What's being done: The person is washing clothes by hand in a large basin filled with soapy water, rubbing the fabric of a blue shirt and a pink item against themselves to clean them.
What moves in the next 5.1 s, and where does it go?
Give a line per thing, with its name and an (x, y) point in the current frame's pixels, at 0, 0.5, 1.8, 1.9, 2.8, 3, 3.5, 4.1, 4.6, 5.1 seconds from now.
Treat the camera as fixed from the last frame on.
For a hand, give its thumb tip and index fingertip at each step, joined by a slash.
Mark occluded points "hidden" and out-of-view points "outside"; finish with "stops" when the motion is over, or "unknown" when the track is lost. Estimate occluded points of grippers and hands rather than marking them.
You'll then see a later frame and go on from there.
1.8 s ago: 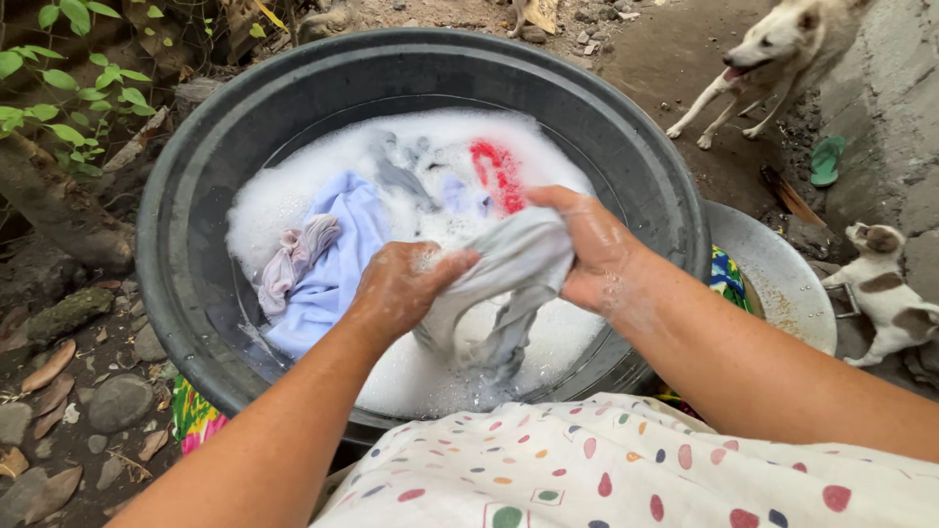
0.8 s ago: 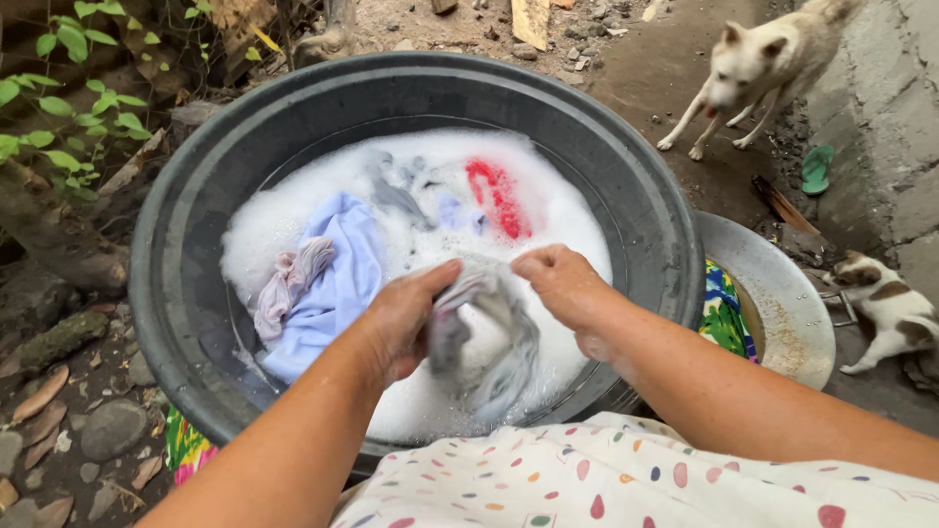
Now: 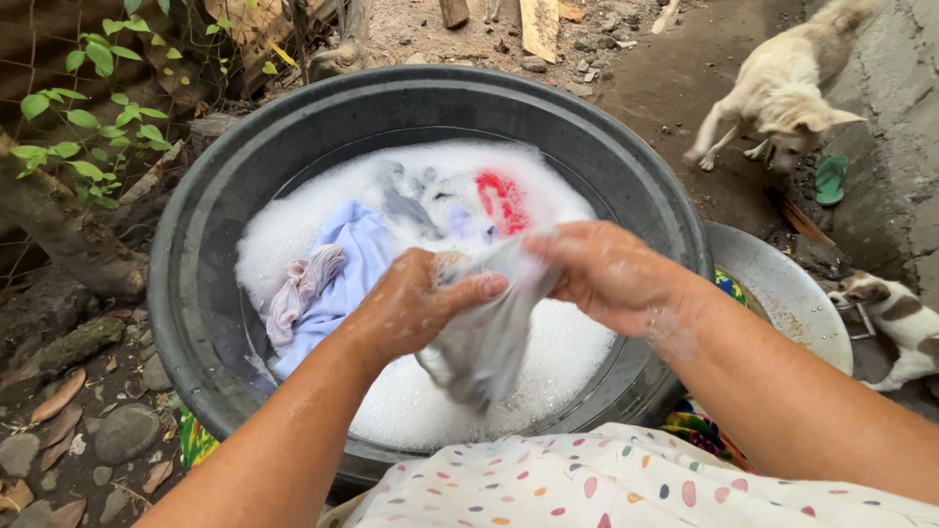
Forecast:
light gray wet garment: (487, 315) (498, 392) (504, 353) (519, 353) (459, 314) (491, 286) (497, 363) (480, 343) (497, 279) (490, 388)
left hand: (495, 281)/(473, 284) (536, 220)/(540, 217) (580, 207)/(561, 235) (589, 188)/(570, 235) (443, 169)/(447, 195) (481, 245)/(458, 254) (523, 181)/(518, 229) (462, 246)/(465, 246) (497, 219)/(466, 225) (533, 193)/(528, 237)
right hand: (534, 242)/(512, 260) (505, 268)/(477, 282) (530, 221)/(492, 232) (518, 224)/(483, 234) (484, 284)/(484, 304) (547, 179)/(519, 195) (497, 262)/(458, 277) (482, 254)/(469, 273) (563, 167)/(518, 194) (472, 250)/(458, 272)

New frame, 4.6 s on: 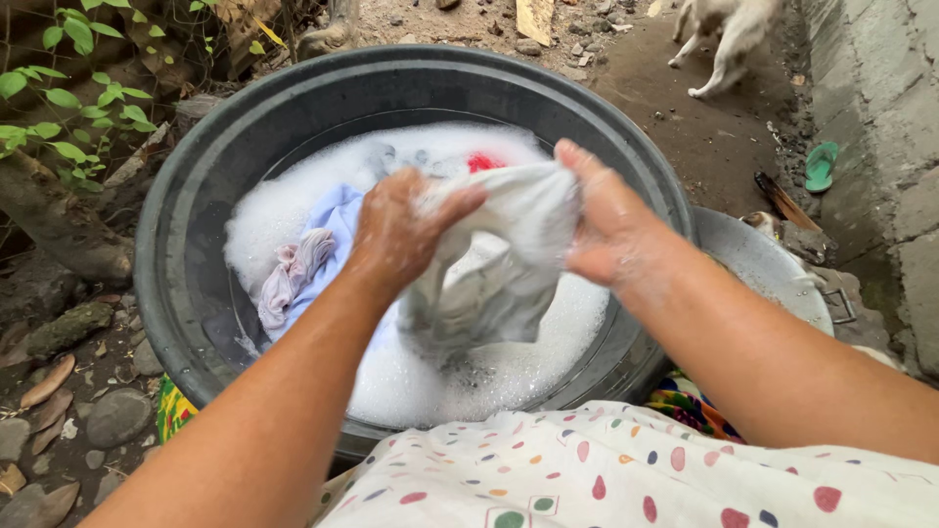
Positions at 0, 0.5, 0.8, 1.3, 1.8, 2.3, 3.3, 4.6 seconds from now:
light gray wet garment: (487, 257) (480, 364) (459, 329) (461, 267) (443, 348) (439, 301) (462, 341) (521, 272)
left hand: (488, 196)/(457, 203) (524, 170)/(519, 215) (443, 224)/(440, 215) (435, 222)/(424, 243) (460, 161)/(466, 200) (419, 169)/(428, 191) (473, 155)/(472, 196) (557, 129)/(545, 176)
right hand: (554, 144)/(509, 172) (463, 227)/(449, 250) (447, 234)/(424, 257) (501, 143)/(454, 169) (426, 242)/(403, 271) (419, 237)/(416, 253) (433, 211)/(405, 249) (477, 185)/(443, 202)

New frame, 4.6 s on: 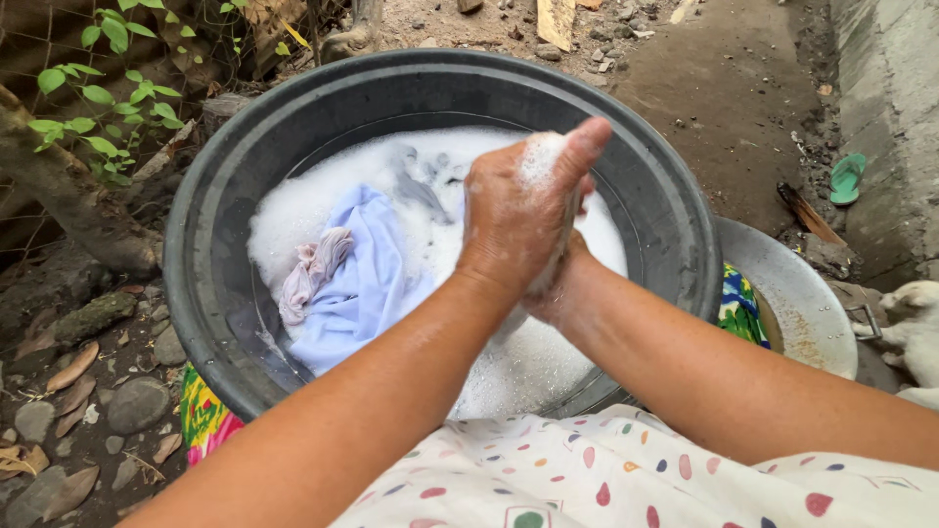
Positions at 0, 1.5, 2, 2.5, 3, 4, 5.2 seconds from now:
light gray wet garment: (543, 279) (503, 315) (471, 290) (499, 254) (488, 321) (516, 280) (513, 253)
left hand: (587, 138)/(572, 183) (527, 127)/(531, 190) (441, 162)/(470, 185) (485, 185)/(460, 195) (508, 165)/(500, 195) (568, 128)/(569, 145) (494, 204)/(464, 206)
right hand: (501, 190)/(466, 206) (493, 209)/(458, 228) (463, 223)/(443, 214) (563, 136)/(517, 159) (479, 214)/(452, 237) (534, 157)/(500, 171) (581, 139)/(533, 171)

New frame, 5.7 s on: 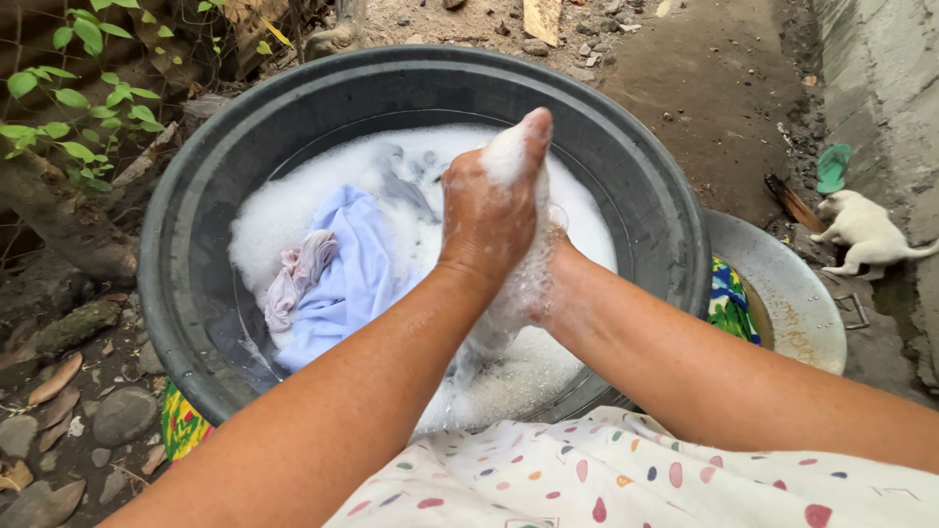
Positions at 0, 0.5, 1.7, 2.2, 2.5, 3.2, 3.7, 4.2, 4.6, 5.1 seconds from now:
light gray wet garment: (506, 308) (497, 305) (522, 277) (501, 294) (511, 248) (485, 299) (483, 270) (481, 333) (472, 337) (488, 259)
left hand: (548, 127)/(538, 181) (481, 165)/(474, 176) (514, 144)/(521, 197) (499, 170)/(489, 191) (498, 209)/(489, 221) (462, 219)/(460, 221) (489, 237)/(469, 241) (511, 190)/(504, 209) (457, 227)/(455, 250) (475, 223)/(452, 232)
right hand: (475, 183)/(439, 198) (465, 231)/(459, 232) (461, 215)/(450, 224) (485, 218)/(472, 215) (554, 162)/(536, 173) (483, 245)/(483, 241) (534, 181)/(513, 174) (480, 220)/(445, 257) (461, 280)/(461, 279) (541, 182)/(523, 191)

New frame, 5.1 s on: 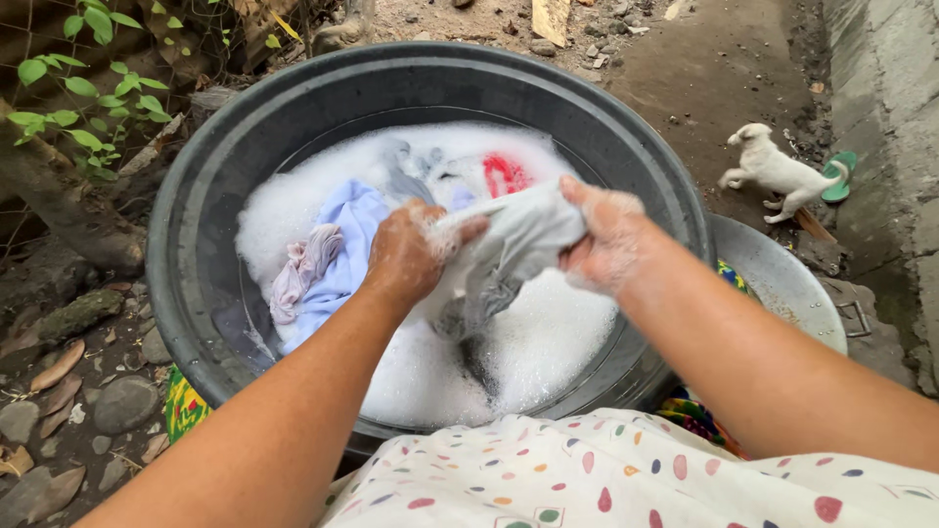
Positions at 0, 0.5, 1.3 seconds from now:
light gray wet garment: (499, 257) (490, 324) (515, 235)
left hand: (488, 221)/(464, 229) (512, 184)/(505, 213) (508, 211)/(493, 226)
right hand: (554, 182)/(535, 190) (447, 267)/(434, 278) (563, 142)/(541, 158)

